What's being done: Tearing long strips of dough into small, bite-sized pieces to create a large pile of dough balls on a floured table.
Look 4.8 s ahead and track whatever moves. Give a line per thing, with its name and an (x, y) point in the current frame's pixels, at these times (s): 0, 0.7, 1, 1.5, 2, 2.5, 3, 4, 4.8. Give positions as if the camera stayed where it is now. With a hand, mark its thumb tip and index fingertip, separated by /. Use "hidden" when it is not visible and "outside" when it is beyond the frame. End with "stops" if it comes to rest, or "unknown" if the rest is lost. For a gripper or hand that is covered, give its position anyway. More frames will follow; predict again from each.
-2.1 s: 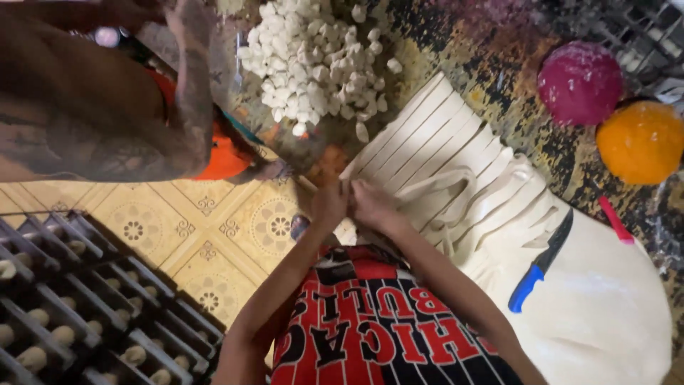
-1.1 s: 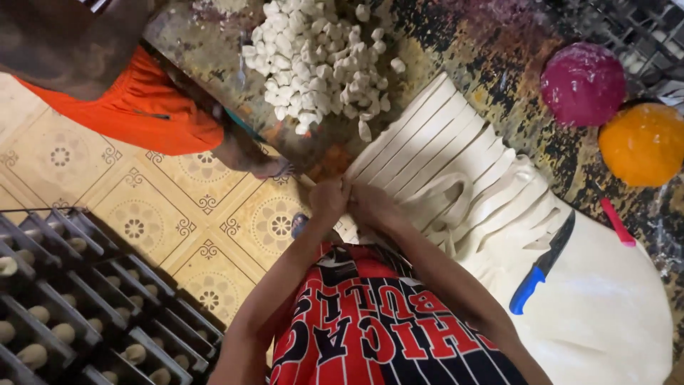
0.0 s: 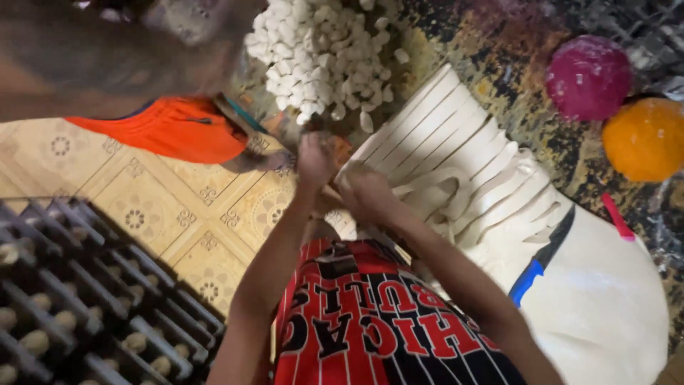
long white dough strip: (430, 183) (427, 185) (433, 194) (436, 197) (434, 195) (434, 201) (435, 198) (435, 209) (432, 214)
left hand: (334, 155)/(332, 150) (344, 160)/(338, 169) (357, 182)/(350, 162) (345, 170)/(339, 167) (353, 175)/(348, 187) (347, 148)/(334, 129) (356, 167)/(351, 181) (356, 136)/(337, 123) (361, 149)/(344, 118)
right hand: (339, 197)/(339, 179) (336, 209)/(344, 203) (346, 200)/(345, 166) (337, 210)/(340, 201) (354, 198)/(356, 180) (349, 174)/(349, 173) (363, 206)/(361, 200) (348, 196)/(350, 182) (356, 175)/(363, 179)

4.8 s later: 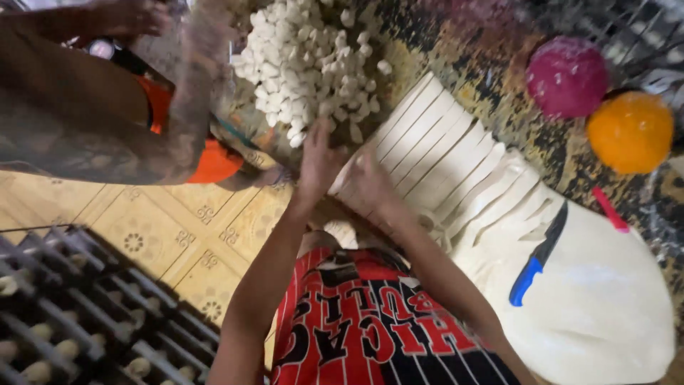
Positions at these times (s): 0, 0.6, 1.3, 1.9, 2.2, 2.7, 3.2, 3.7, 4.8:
long white dough strip: (419, 219) (412, 218) (410, 216) (400, 220) (410, 217) (395, 209) (405, 216) (402, 215) (381, 201)
left hand: (346, 160)/(327, 131) (356, 192)/(354, 194) (364, 201)/(357, 180) (343, 147)/(331, 139) (363, 187)/(361, 188) (344, 143)/(336, 131) (374, 187)/(368, 192) (368, 176)/(359, 190) (357, 178)/(352, 187)
right hand: (342, 186)/(349, 189) (363, 212)/(364, 193) (354, 201)/(354, 185) (351, 193)/(354, 185) (369, 210)/(363, 188) (351, 186)/(351, 171) (368, 205)/(369, 200) (369, 212)/(368, 208) (348, 204)/(357, 190)

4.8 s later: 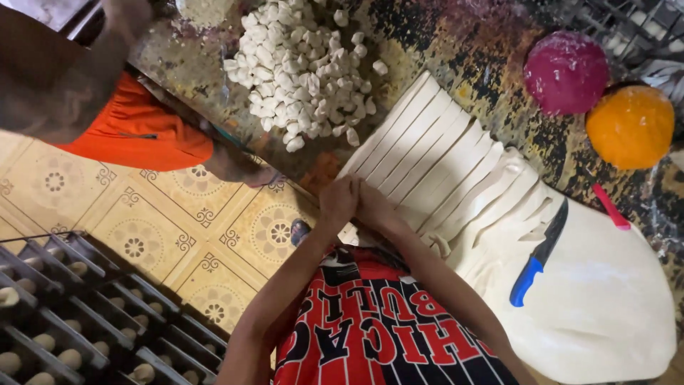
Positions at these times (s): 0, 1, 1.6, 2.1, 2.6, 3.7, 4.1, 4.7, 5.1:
long white dough strip: (379, 203) (374, 205) (372, 197) (358, 205) (347, 188) hidden hidden hidden hidden
long white dough strip: hidden hidden hidden (470, 199) (470, 199) (544, 192) (550, 185) (415, 175) (415, 176)
left hand: (355, 181)/(349, 190) (358, 183)/(367, 193) (344, 183)/(340, 182) (352, 192)/(344, 205) (342, 189)/(343, 183) (533, 170)/(534, 161) (495, 180)/(506, 172) (354, 169)/(362, 152) (340, 166)/(344, 160)
right hand: (346, 208)/(354, 193) (359, 225)/(355, 186) (359, 203)/(368, 174) (354, 218)/(358, 214) (347, 194)/(348, 189) (545, 177)/(555, 161) (538, 177)/(544, 161) (430, 214)/(452, 210) (427, 211)/(424, 197)

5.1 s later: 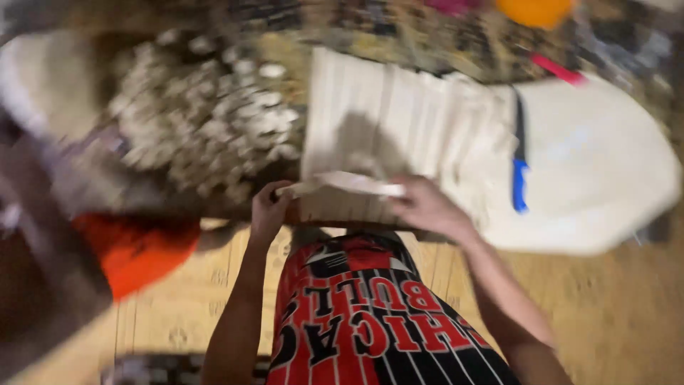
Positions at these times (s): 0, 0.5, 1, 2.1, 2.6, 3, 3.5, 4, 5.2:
long white dough strip: (353, 183) (339, 154) (332, 152) (342, 157) (344, 162) (355, 161) (350, 165) (340, 177) (351, 178)
left hand: (290, 194)/(290, 185) (269, 192)/(275, 202) (261, 172)/(265, 193) (270, 166)/(274, 182) (287, 193)/(281, 185) (277, 167)/(280, 183) (290, 184)/(286, 183) (263, 145)/(269, 163) (275, 152)/(277, 165)
right hand: (385, 205)/(375, 191) (302, 224)/(284, 192) (278, 200)/(290, 197) (294, 201)/(300, 203) (286, 205)/(283, 191) (293, 202)/(300, 205) (288, 201)/(275, 178) (289, 200)/(300, 193) (286, 211)/(299, 208)

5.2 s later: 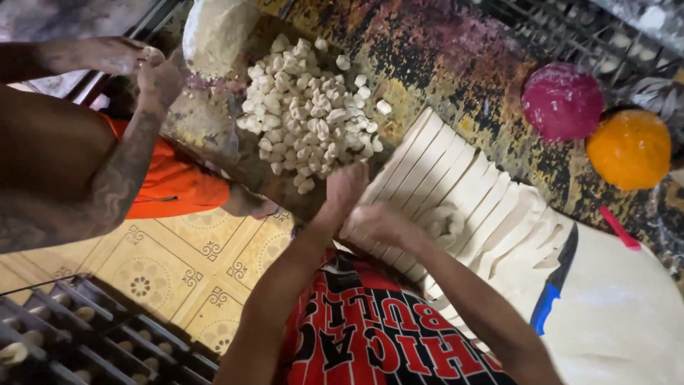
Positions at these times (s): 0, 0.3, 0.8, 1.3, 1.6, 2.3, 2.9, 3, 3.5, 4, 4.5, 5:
long white dough strip: (440, 219) (432, 216) (430, 215) (436, 219) (438, 222) (440, 221) (432, 214) (434, 218) (436, 221) (429, 233) (419, 218) (436, 232)
left hand: (363, 168)/(356, 179) (369, 189)/(365, 181) (367, 185)/(359, 196) (372, 208)/(369, 186) (368, 187)/(360, 199) (369, 196)/(365, 200) (380, 154)/(371, 155) (378, 166)/(377, 168) (374, 178)/(369, 156) (376, 200)/(371, 204) (385, 200)/(379, 182) (379, 188)/(369, 199)
right hand: (352, 220)/(361, 223) (360, 182)/(360, 180) (375, 224)/(376, 227) (372, 194)/(367, 200) (369, 215)/(371, 213) (373, 214)/(374, 196) (381, 201)/(384, 207) (383, 195)/(386, 204) (391, 171)/(386, 178) (374, 216)/(379, 217) (374, 188)/(372, 196) (376, 224)/(382, 230)

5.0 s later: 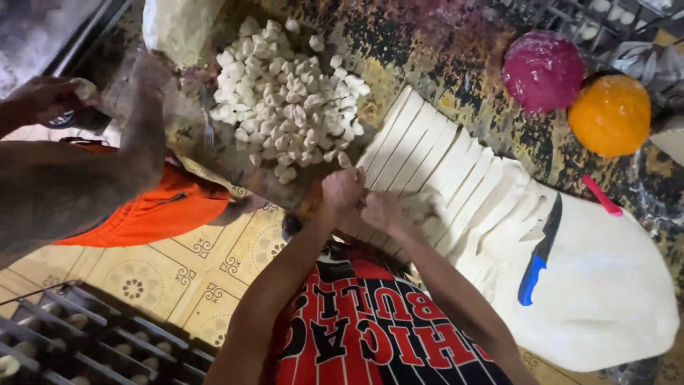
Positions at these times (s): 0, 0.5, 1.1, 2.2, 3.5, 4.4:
long white dough strip: (421, 211) (414, 205) (414, 210) (416, 207) (398, 207) (405, 210)
left hand: (362, 170)/(352, 182) (365, 177)/(361, 184) (361, 194)/(359, 180) (364, 182)/(358, 188) (362, 159)/(354, 169) (373, 183)/(365, 191)
right hand: (361, 207)/(366, 212) (365, 189)/(365, 192) (364, 189)/(357, 186) (367, 205)/(364, 179) (356, 206)/(367, 210) (379, 206)/(373, 190)

